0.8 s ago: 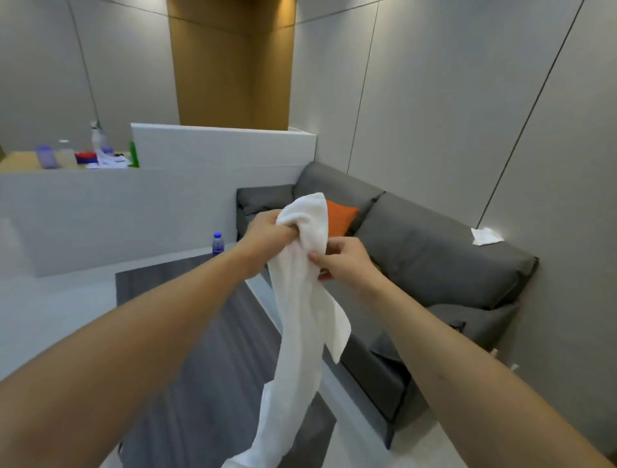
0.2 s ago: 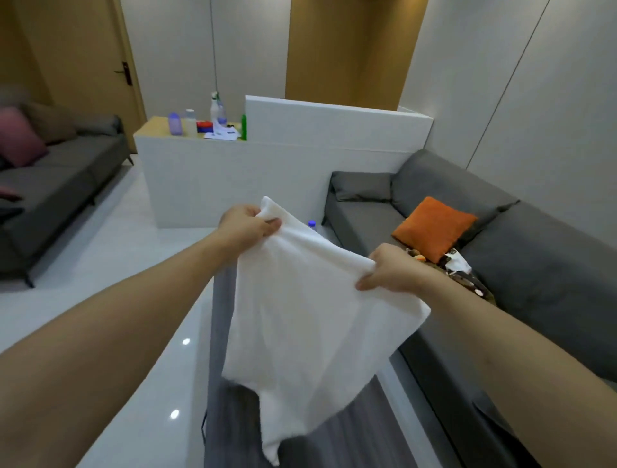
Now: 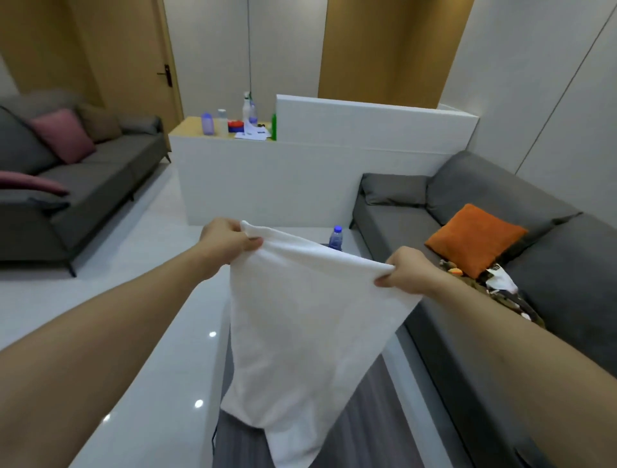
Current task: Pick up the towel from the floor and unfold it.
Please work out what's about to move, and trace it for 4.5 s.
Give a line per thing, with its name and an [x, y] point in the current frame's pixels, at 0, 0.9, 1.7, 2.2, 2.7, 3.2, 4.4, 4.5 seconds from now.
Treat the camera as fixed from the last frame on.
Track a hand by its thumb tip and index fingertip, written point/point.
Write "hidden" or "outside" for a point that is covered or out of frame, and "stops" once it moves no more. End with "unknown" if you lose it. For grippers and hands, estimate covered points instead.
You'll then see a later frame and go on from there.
white towel: [307, 328] [325, 195] outside [301, 451] [295, 434] [292, 443] outside outside
left hand: [262, 239]/[255, 238] [253, 144]/[252, 140] outside [238, 419]/[237, 424] [257, 443]/[250, 432] outside outside outside
right hand: [375, 283]/[391, 284] [389, 172]/[399, 169] outside [353, 402]/[354, 406] [333, 409]/[334, 403] outside outside outside

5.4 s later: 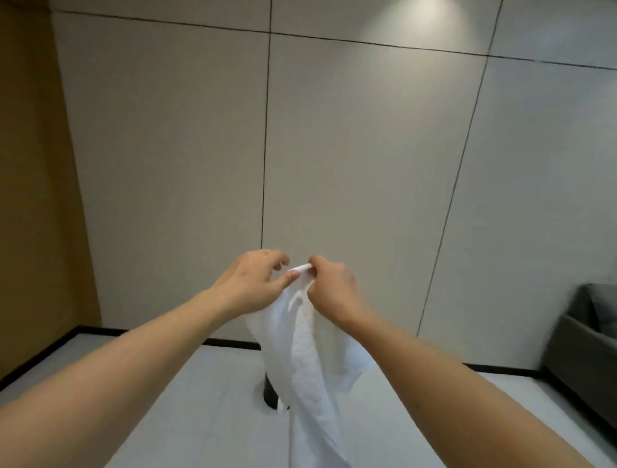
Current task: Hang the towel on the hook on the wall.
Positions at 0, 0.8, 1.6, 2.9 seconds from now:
white towel: [308, 357] [127, 265] outside outside
left hand: [296, 269]/[288, 265] [68, 229]/[56, 227] outside outside
right hand: [319, 279]/[310, 273] [103, 227]/[99, 231] outside outside

